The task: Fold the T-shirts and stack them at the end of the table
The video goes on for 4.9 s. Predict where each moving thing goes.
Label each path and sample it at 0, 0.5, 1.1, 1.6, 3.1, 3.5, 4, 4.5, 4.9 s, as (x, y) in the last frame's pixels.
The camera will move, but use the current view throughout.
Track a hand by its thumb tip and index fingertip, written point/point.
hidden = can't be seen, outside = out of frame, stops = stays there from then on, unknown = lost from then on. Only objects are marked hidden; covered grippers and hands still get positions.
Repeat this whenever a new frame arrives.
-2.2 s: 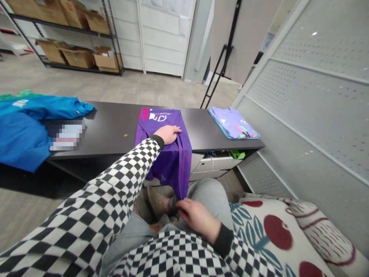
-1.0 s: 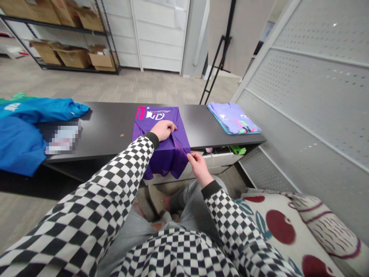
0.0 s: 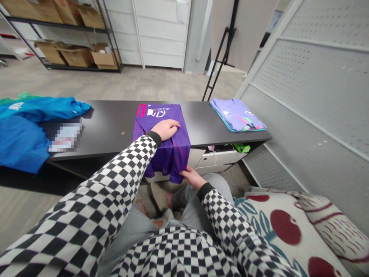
purple T-shirt: (165, 144) (164, 146) (163, 140) (165, 147) (162, 141) (163, 131) stops
left hand: (175, 128)/(181, 128) (170, 126)/(176, 120) (148, 175)/(144, 169) (151, 182)/(151, 179) (120, 171)/(134, 161) (129, 120)/(131, 120) (142, 103)/(142, 100) (143, 105)/(141, 99) (149, 114)/(151, 106)
right hand: (179, 173)/(178, 172) (177, 177)/(178, 175) (178, 173)/(178, 170) (183, 181)/(182, 179) (206, 159)/(198, 156) (194, 116)/(188, 117) (177, 104)/(177, 102) (182, 105)/(183, 103) (184, 105)/(183, 103)

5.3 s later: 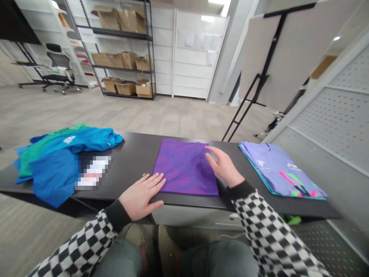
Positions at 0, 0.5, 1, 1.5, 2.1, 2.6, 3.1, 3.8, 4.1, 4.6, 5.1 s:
purple T-shirt: (186, 167) (185, 177) (187, 194) (186, 180) (187, 170) (188, 169) (188, 171) (192, 171) (199, 174) (193, 176) (192, 185)
left hand: (162, 202)/(168, 180) (154, 203)/(163, 197) (145, 171)/(146, 162) (170, 151)/(165, 153) (168, 141)/(167, 135) (168, 177)/(170, 164) (160, 195)/(165, 179) (181, 227)/(196, 218) (181, 182)/(184, 174) (166, 202)/(169, 184) (199, 163)/(197, 158)
right hand: (207, 155)/(205, 148) (213, 207)/(203, 199) (246, 181)/(241, 176) (207, 154)/(210, 157) (208, 143)/(209, 141) (225, 173)/(220, 170) (213, 211)/(204, 193) (226, 197)/(214, 184) (232, 207)/(221, 197) (222, 207)/(209, 208) (224, 206)/(222, 208)

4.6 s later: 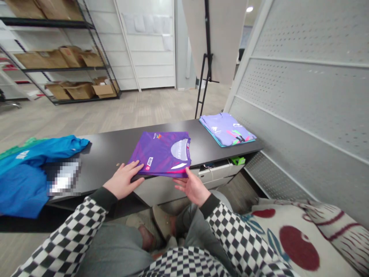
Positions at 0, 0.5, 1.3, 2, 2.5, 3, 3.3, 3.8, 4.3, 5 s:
purple T-shirt: (162, 153) (163, 158) (179, 155) (204, 134) (249, 93) (261, 85) (251, 95) (223, 111) (218, 119) (181, 122)
left hand: (142, 178)/(144, 166) (162, 140)/(162, 138) (180, 139)/(182, 138) (186, 123)/(182, 125) (214, 100)/(207, 103) (240, 82)/(233, 86) (238, 83)/(232, 85) (216, 116)/(212, 118) (209, 117)/(205, 119) (202, 114)/(201, 115)
right hand: (185, 167)/(178, 171) (186, 165)/(186, 168) (202, 158)/(203, 158) (223, 130)/(223, 134) (264, 93)/(264, 95) (297, 74)/(298, 74) (281, 75)/(284, 76) (238, 112)/(243, 112) (233, 117)/(235, 118) (215, 136)/(218, 128)

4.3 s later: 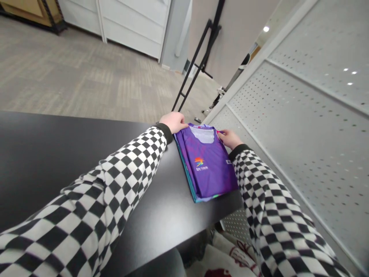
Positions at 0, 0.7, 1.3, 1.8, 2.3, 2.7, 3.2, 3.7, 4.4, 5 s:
purple T-shirt: (206, 162) (170, 136) stops
left hand: (188, 126)/(181, 126) (178, 120)/(177, 119) (149, 168)/(154, 160) (47, 229)/(64, 225) outside unknown
right hand: (217, 133)/(218, 135) (188, 169)/(196, 152) (197, 172)/(197, 159) (123, 171)/(132, 151) (111, 166)/(123, 154) (114, 168)/(123, 155) (120, 163)/(128, 152) (116, 163)/(126, 153) (119, 162)/(131, 151) (120, 161)/(131, 149)

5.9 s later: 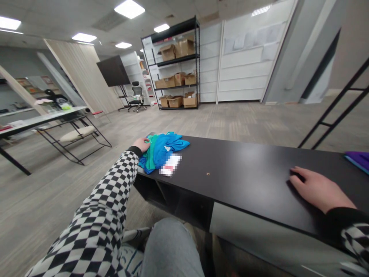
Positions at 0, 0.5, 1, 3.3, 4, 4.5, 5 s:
green T-shirt: (152, 149) (151, 140) (148, 97) hidden (223, 181) (218, 190) (231, 195)
left hand: (153, 143)/(151, 145) (145, 118)/(146, 121) (110, 29)/(111, 26) unknown
right hand: (290, 176)/(292, 171) (290, 175)/(291, 171) (289, 174)/(289, 172) (296, 182)/(292, 180) (263, 179)/(260, 184) (299, 177)/(293, 183) (324, 158)/(317, 164)

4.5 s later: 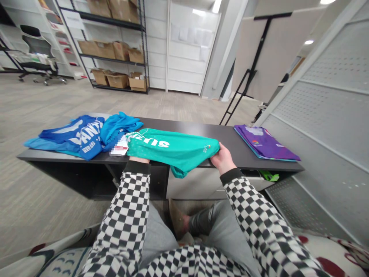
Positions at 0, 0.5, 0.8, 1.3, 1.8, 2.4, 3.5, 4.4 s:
green T-shirt: (173, 149) (180, 152) (181, 154) (184, 153) (186, 166) (186, 163) (190, 165) (190, 167)
left hand: (159, 138)/(155, 141) (125, 132)/(131, 126) (151, 132)/(147, 120) (192, 163)/(186, 154) (186, 149)/(186, 144) (186, 157)/(180, 145) (184, 142)/(177, 140) (178, 148)/(178, 145)
right hand: (217, 138)/(214, 143) (226, 127)/(224, 131) (215, 135)/(216, 130) (204, 149)/(204, 140) (180, 163)/(174, 153) (199, 139)/(198, 145) (209, 147)/(215, 147) (210, 145)/(215, 143)

